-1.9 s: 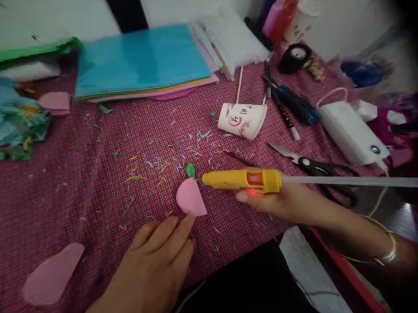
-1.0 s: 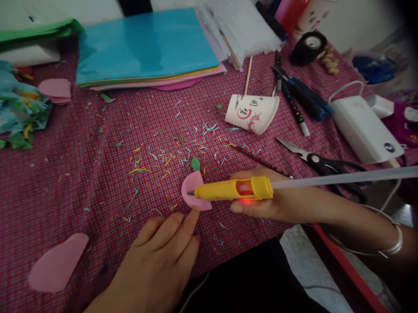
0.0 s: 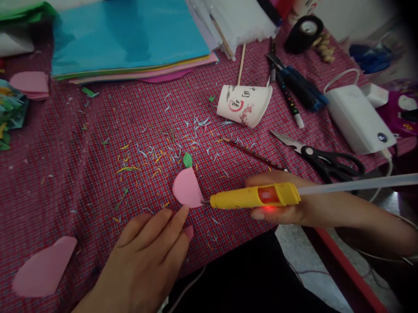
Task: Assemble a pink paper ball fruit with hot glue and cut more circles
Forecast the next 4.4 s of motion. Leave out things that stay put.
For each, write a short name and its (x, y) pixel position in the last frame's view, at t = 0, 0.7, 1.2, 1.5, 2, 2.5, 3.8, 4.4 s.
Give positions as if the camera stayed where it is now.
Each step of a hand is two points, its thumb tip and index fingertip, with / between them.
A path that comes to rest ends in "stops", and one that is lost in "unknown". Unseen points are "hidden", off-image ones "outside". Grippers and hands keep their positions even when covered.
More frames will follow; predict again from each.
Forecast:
yellow hot glue gun: (258, 197) (251, 180) (250, 180) (254, 184) (247, 186) (233, 188) (251, 194) (280, 218)
left hand: (182, 242)/(192, 233) (176, 244)/(191, 236) (178, 244)/(192, 238) (180, 243)/(192, 238) (179, 243)/(190, 236) (180, 247)/(191, 237) (178, 244)/(189, 238) (177, 238)/(181, 243)
right hand: (247, 217)/(264, 209) (238, 200)/(238, 196) (239, 199)/(234, 193) (242, 203)/(246, 200) (236, 205)/(235, 201) (222, 205)/(231, 202) (236, 210)/(253, 204) (270, 219)/(263, 210)

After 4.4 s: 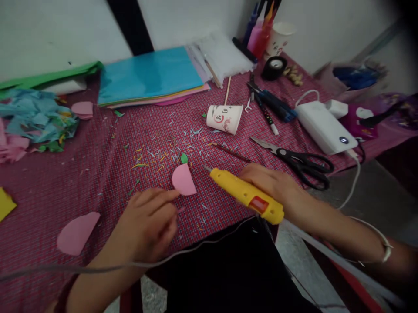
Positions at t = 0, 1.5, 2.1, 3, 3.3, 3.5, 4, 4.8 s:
yellow hot glue gun: (250, 197) (272, 146) stops
left hand: (173, 211)/(176, 217) (147, 195)/(173, 179) (156, 190)/(173, 181) (162, 186)/(176, 182) (163, 186)/(178, 181) (164, 188)/(182, 181) (165, 187)/(184, 180) (165, 189)/(176, 183)
right hand: (241, 197)/(239, 193) (239, 189)/(224, 183) (211, 192)/(202, 186) (208, 185)/(199, 180) (204, 180)/(193, 176) (205, 181)/(194, 178) (206, 185)/(201, 187) (204, 183)/(187, 181)

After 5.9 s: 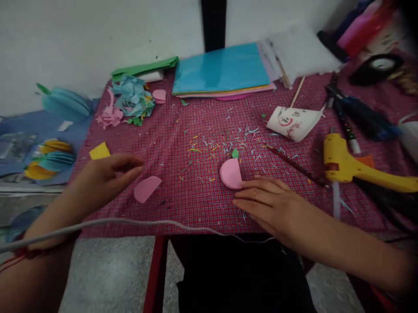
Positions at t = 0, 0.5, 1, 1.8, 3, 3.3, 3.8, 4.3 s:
pink paper circle: (147, 189) (209, 202) (248, 186) (247, 192) (216, 214) (216, 230) (215, 233) (210, 220)
left hand: (145, 170)/(146, 167) (198, 216)/(208, 220) (234, 192)/(247, 199) (231, 223)/(238, 227) (217, 224)/(212, 218) (216, 241)/(209, 232) (210, 244)/(211, 235) (206, 249)/(212, 242)
right hand: (251, 211)/(234, 207) (237, 232)/(233, 203) (285, 210)/(265, 176) (273, 190)/(262, 188) (238, 262)/(210, 222) (224, 299)/(210, 252) (215, 263)/(211, 242) (218, 209)/(212, 239)

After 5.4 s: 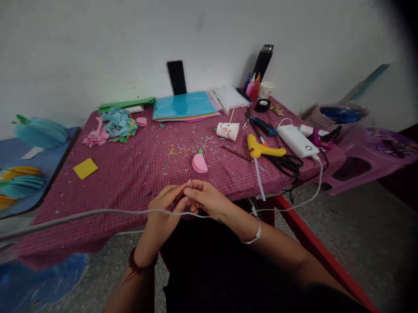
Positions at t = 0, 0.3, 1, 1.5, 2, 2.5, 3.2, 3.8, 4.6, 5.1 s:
pink paper circle: (187, 186) (187, 187) (186, 191) (187, 187) (170, 184) (168, 184) (180, 191) (201, 181) (217, 195) (198, 177)
pink paper circle: hidden hidden hidden hidden hidden hidden (168, 188) (167, 154) stops
left hand: (186, 197)/(189, 185) (187, 198)/(189, 185) (182, 197)/(192, 189) (181, 197)/(187, 189) (163, 184)/(160, 187) (159, 185)/(159, 187) (173, 189)/(172, 185) (200, 185)/(197, 182) (212, 191)/(210, 194) (190, 176)/(198, 176)
right hand: (182, 190)/(184, 194) (184, 188)/(184, 193) (183, 187)/(187, 193) (185, 185)/(185, 194) (193, 189)/(195, 191) (193, 200)/(205, 207) (178, 198)/(186, 192) (202, 185)/(204, 183) (226, 198)/(217, 192) (212, 167)/(211, 167)

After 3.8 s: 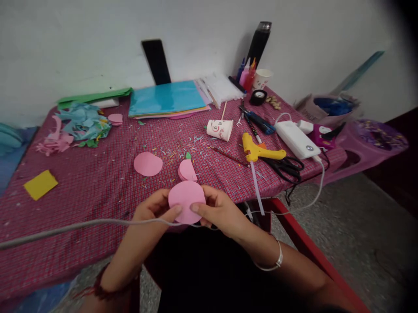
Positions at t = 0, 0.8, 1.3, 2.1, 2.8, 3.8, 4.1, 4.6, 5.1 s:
yellow hot glue gun: (256, 150) (256, 150) (256, 150) (252, 148) (294, 136) (215, 160) (216, 163) (215, 156) (219, 163)
pink paper circle: (187, 202) (206, 222) (183, 192) (174, 164) (174, 158) (186, 200) hidden hidden hidden
left hand: (185, 208)/(182, 201) (200, 216)/(198, 220) (174, 191)/(183, 192) (175, 166)/(174, 170) (171, 160)/(170, 157) (180, 198)/(189, 196) (181, 194)/(190, 195) (180, 199)/(188, 201) (179, 200)/(186, 203)
right hand: (188, 208)/(190, 203) (217, 223)/(206, 219) (201, 176)/(200, 176) (263, 162)/(253, 143) (274, 149)/(270, 143) (210, 167)/(211, 169) (211, 170)/(214, 172) (209, 161)/(207, 164) (215, 170)/(213, 173)

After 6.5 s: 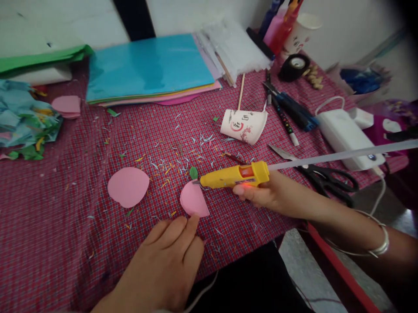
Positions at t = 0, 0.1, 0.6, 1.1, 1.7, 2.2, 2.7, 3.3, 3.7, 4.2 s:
yellow hot glue gun: (238, 176) (237, 178) (239, 182) (231, 195) (232, 195) (245, 197) (244, 195) (277, 202) (319, 160) (297, 158)
pink paper circle: hidden hidden hidden hidden hidden hidden hidden hidden (176, 238) (186, 202)
left hand: (185, 248)/(197, 248) (188, 248)/(197, 250) (192, 248)/(198, 250) (194, 256)/(198, 254) (196, 255)/(197, 255) (196, 258)/(198, 253) (198, 257)/(201, 247) (194, 251)/(197, 249) (181, 233)/(179, 246) (185, 212)/(177, 198)
right hand: (231, 189)/(228, 190) (230, 193)/(225, 193) (231, 195)/(226, 193) (225, 211)/(229, 210) (226, 211)/(228, 209) (238, 214)/(243, 209) (235, 210)/(246, 205) (263, 218)/(272, 211) (315, 170)/(317, 148) (305, 171)/(298, 150)

